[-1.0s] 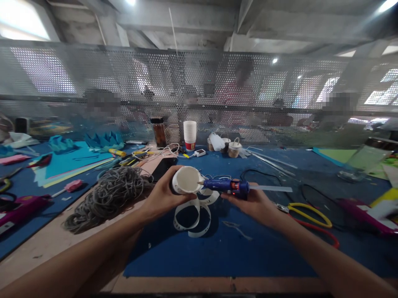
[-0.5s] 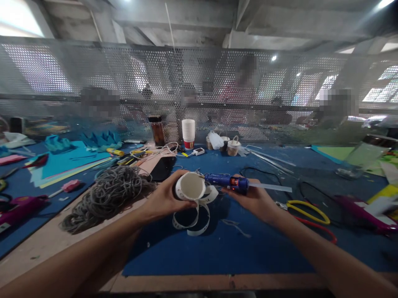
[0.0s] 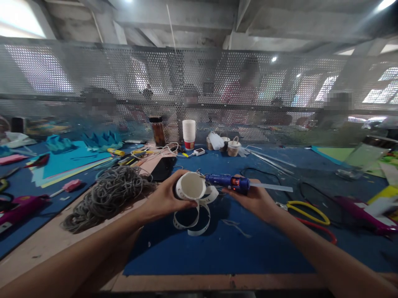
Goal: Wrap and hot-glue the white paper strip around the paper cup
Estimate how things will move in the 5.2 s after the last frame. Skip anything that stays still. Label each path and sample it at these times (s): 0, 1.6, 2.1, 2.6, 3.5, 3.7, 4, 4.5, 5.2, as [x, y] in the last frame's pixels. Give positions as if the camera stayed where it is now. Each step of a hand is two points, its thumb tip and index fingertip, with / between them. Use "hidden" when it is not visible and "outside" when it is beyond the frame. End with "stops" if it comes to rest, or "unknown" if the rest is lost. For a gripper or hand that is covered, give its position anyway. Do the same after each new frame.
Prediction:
blue hot glue gun: [230, 183] [225, 191] [224, 192] [223, 193] [222, 194] stops
left hand: [197, 203]/[194, 176] [196, 195]/[188, 171] stops
right hand: [226, 193]/[225, 187] [223, 199]/[225, 199] unknown

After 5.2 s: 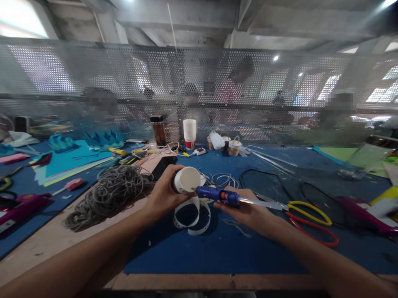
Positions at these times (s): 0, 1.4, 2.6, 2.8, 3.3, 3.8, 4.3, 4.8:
paper cup wrapped in gray yarn with white trim: [187, 180] [188, 182] [189, 182] [187, 182] [185, 178] [189, 183] [192, 188] [192, 189]
blue hot glue gun: [221, 195] [220, 197] [220, 196] [223, 188] [235, 175] [238, 175] [235, 183] [233, 184]
left hand: [195, 192]/[187, 171] [194, 193]/[188, 171] [193, 193]/[188, 172] [196, 194]/[188, 171] [194, 188]/[192, 172] [192, 195]/[198, 177] [189, 201]/[200, 181] [189, 204]/[199, 184]
right hand: [217, 205]/[225, 207] [216, 207]/[226, 209] [213, 208]/[218, 209] [214, 199]/[219, 203] [224, 184]/[227, 194] [226, 184]/[233, 195] [226, 191]/[230, 191] [229, 191]/[232, 195]

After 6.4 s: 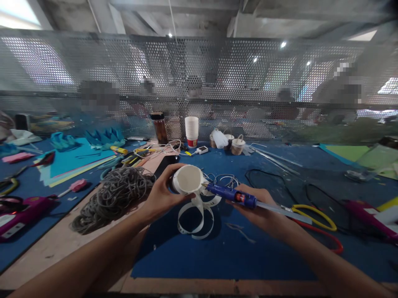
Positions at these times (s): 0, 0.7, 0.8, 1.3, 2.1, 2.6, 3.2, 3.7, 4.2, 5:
blue hot glue gun: [235, 196] [234, 195] [234, 195] [233, 195] [232, 196] [231, 198] [230, 199] stops
right hand: [233, 204]/[235, 205] [232, 203]/[236, 205] [232, 203]/[236, 206] [232, 203]/[236, 207] [231, 205]/[237, 209] [230, 206]/[236, 211] stops

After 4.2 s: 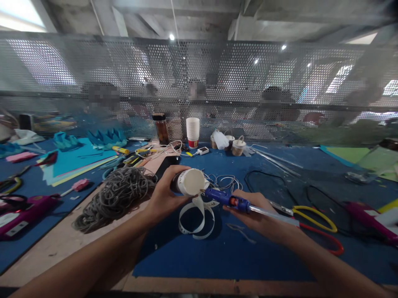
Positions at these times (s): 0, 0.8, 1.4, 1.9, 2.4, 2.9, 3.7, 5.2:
paper cup wrapped in gray yarn with white trim: [191, 182] [191, 182] [191, 182] [192, 183] [192, 185] [190, 182] [190, 190] [188, 178]
blue hot glue gun: [229, 199] [229, 201] [229, 201] [228, 202] [229, 200] [248, 179] stops
left hand: [196, 192]/[190, 170] [195, 192]/[190, 170] [196, 192]/[190, 170] [196, 192]/[191, 171] [199, 196]/[191, 173] [197, 197]/[194, 173] [194, 210]/[204, 182] [194, 185]/[192, 170]
right hand: [229, 209]/[236, 214] [228, 209]/[236, 214] [227, 211]/[235, 215] [227, 211]/[233, 215] [223, 209]/[230, 211] [234, 186]/[237, 200] [234, 187]/[240, 206] [233, 188]/[234, 196]

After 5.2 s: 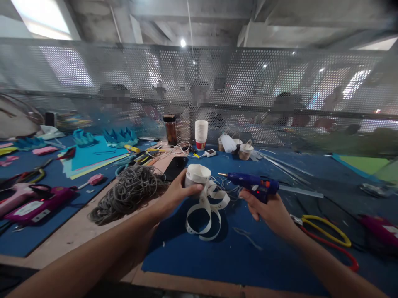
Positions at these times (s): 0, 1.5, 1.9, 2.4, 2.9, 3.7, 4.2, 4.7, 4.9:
blue hot glue gun: [255, 184] [254, 184] [253, 184] [249, 191] [249, 191] [250, 176] [261, 176] [262, 179] [261, 179]
left hand: [203, 186]/[201, 171] [190, 169]/[204, 176] [192, 172]/[203, 178] [192, 171]/[208, 179] [194, 174]/[208, 180] [200, 186]/[197, 168] [204, 194]/[197, 168] [202, 187]/[195, 168] [201, 185]/[195, 168]
right hand: [241, 192]/[242, 199] [242, 191]/[242, 203] [241, 191]/[244, 204] [237, 197]/[251, 213] [238, 197]/[250, 213] [252, 187]/[252, 173] [267, 184]/[267, 174] [269, 187]/[270, 178] [267, 187]/[268, 178]

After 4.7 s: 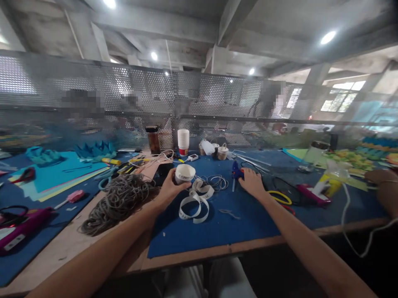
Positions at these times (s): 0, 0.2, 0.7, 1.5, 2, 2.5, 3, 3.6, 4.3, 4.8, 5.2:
paper cup wrapped in gray yarn with white trim: [184, 175] [185, 174] [209, 166] [212, 163] stops
left hand: [191, 182]/[183, 169] [190, 181]/[183, 169] [211, 173]/[206, 160] [213, 170]/[207, 161] [183, 170]/[180, 162] [170, 174]/[166, 168] [195, 201]/[200, 191] [185, 193]/[191, 188] [185, 189]/[190, 187] stops
right hand: [242, 177]/[242, 170] [241, 178]/[241, 171] [241, 178]/[240, 171] [240, 179]/[239, 172] [239, 179]/[239, 173] [240, 170]/[240, 172] [238, 169]/[239, 173] [216, 202]/[215, 201] [215, 201]/[215, 202] [220, 195]/[221, 195] [219, 195]/[218, 190]

